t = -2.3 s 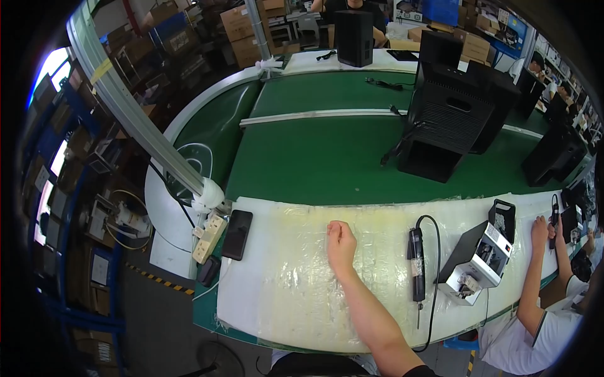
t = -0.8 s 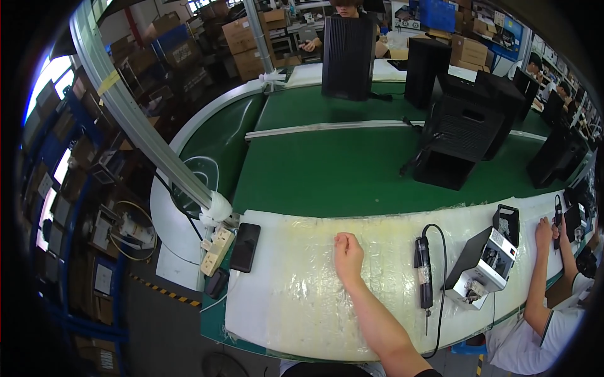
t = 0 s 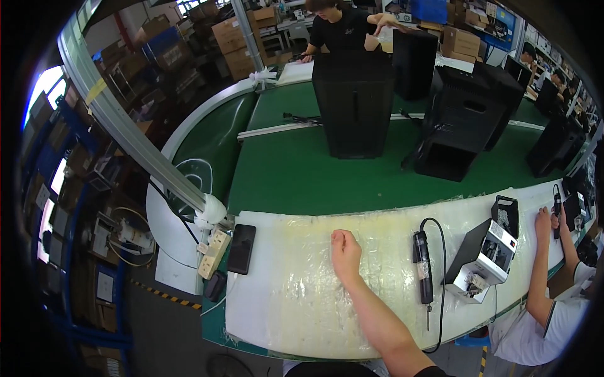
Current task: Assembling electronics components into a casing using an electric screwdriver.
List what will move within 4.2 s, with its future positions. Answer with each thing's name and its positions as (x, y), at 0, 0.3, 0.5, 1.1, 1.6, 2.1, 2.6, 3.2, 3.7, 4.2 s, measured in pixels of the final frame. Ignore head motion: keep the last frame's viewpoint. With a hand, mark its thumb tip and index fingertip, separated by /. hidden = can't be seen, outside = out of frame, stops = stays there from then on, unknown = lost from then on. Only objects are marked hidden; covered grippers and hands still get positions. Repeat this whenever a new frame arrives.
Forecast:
black appliance casing with power cord: (354, 104) (354, 104) (354, 104) (361, 102) (373, 104) (332, 150) (292, 229) (325, 269) (332, 276) (330, 278)
black corded electric screwdriver: (423, 268) (423, 268) (423, 268) (423, 268) (423, 268) (423, 268) (423, 268) (423, 259) (519, 308) (523, 301)
left hand: outside outside outside (351, 68)/(347, 50) (386, 92)/(383, 78) (309, 93)/(302, 121) (216, 225)/(230, 226) (252, 231)/(270, 243) (369, 250)/(366, 233) (408, 259)/(398, 235)
right hand: (339, 234)/(335, 234) (337, 235)/(334, 235) (337, 235)/(335, 234) (331, 237)/(329, 235) (330, 237)/(329, 235) (362, 219)/(358, 214) (409, 228)/(386, 222) (418, 263)/(430, 261) (539, 307)/(547, 283) (531, 292)/(545, 287)

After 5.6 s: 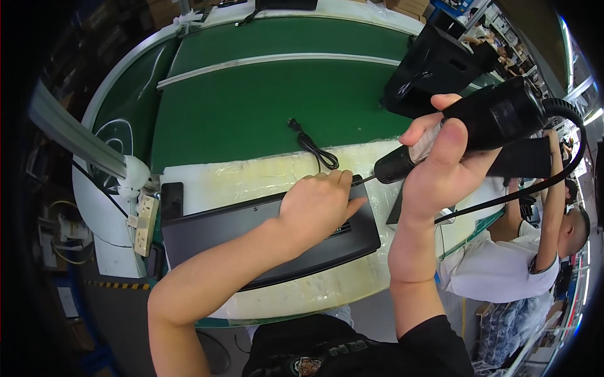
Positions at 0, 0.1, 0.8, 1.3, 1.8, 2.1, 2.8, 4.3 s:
black appliance casing with power cord: (272, 234) (273, 233) (282, 233) (276, 238) (262, 242) (263, 241) (267, 238) (385, 179)
black corded electric screwdriver: (455, 133) (456, 134) (499, 226) (482, 228) (290, 168) (260, 143) (331, 172) hidden
left hand: (358, 203)/(340, 187) (359, 204)/(341, 185) (295, 204)/(282, 184) (259, 216)/(247, 196) (264, 221)/(251, 200) (265, 219)/(249, 199) (235, 204)/(228, 188) (453, 141)/(418, 102)
right hand: (463, 123)/(469, 103) (460, 124)/(467, 102) (502, 218)/(518, 215) (498, 220)/(501, 204) (271, 148)/(335, 65) (226, 151)/(273, 87) (322, 151)/(383, 96) unknown

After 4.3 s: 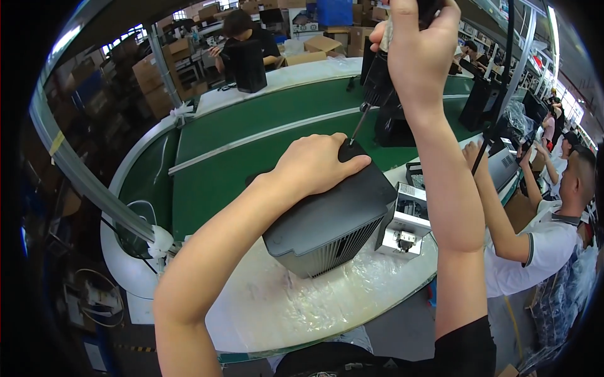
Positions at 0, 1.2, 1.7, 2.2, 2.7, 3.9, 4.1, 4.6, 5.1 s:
black appliance casing with power cord: (326, 207) (312, 200) (294, 240) (284, 253) (280, 258) (289, 251) (294, 249) (290, 255) (287, 253)
black corded electric screwdriver: (394, 38) (475, 224) (437, 218) (408, 180) (260, 165) (446, 210) (444, 207) (257, 210) (193, 197)
left hand: (364, 160)/(338, 143) (243, 196)/(257, 190) (291, 169)/(278, 193) (267, 236)/(257, 229) (273, 246)/(258, 232) (217, 255)/(214, 244) (223, 259)/(219, 248) (237, 260)/(230, 250) (242, 260)/(233, 248)
right hand: outside (487, 210)/(496, 206) (432, 213)/(449, 200) (429, 162)/(416, 133) (242, 167)/(261, 138) (446, 201)/(463, 193) (436, 208)/(458, 198) (254, 197)/(261, 151) (182, 205)/(192, 178)

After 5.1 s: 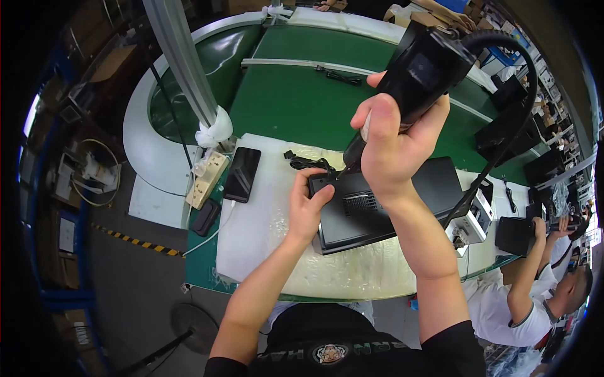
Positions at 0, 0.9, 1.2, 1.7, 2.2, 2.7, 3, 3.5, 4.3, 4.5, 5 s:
black appliance casing with power cord: (387, 203) (405, 202) (421, 203) (401, 205) (386, 203) (387, 204) (394, 208) (378, 155) (472, 89) stops
black corded electric screwdriver: (404, 97) (522, 208) (505, 239) (506, 209) (378, 96) (363, 95) (463, 131) (470, 245) (416, 215) (422, 207) (428, 207)
left hand: (331, 188)/(323, 171) (317, 188)/(313, 171) (313, 184)/(312, 167) (323, 189)/(319, 170) (327, 189)/(322, 171) (328, 190)/(324, 173) (302, 171)/(322, 174) (296, 159)/(313, 152) (399, 74)/(402, 70) (366, 160)/(370, 159) (334, 179)/(339, 178)
right hand: (384, 97)/(409, 76) (537, 200)/(548, 193) (510, 231)/(523, 235) (537, 214)/(529, 178) (352, 98)/(389, 65) (339, 109)/(367, 68) (484, 126)/(480, 88) (489, 236)/(485, 228) (412, 207)/(424, 199) (409, 188)/(421, 180) (347, 176)/(343, 172)

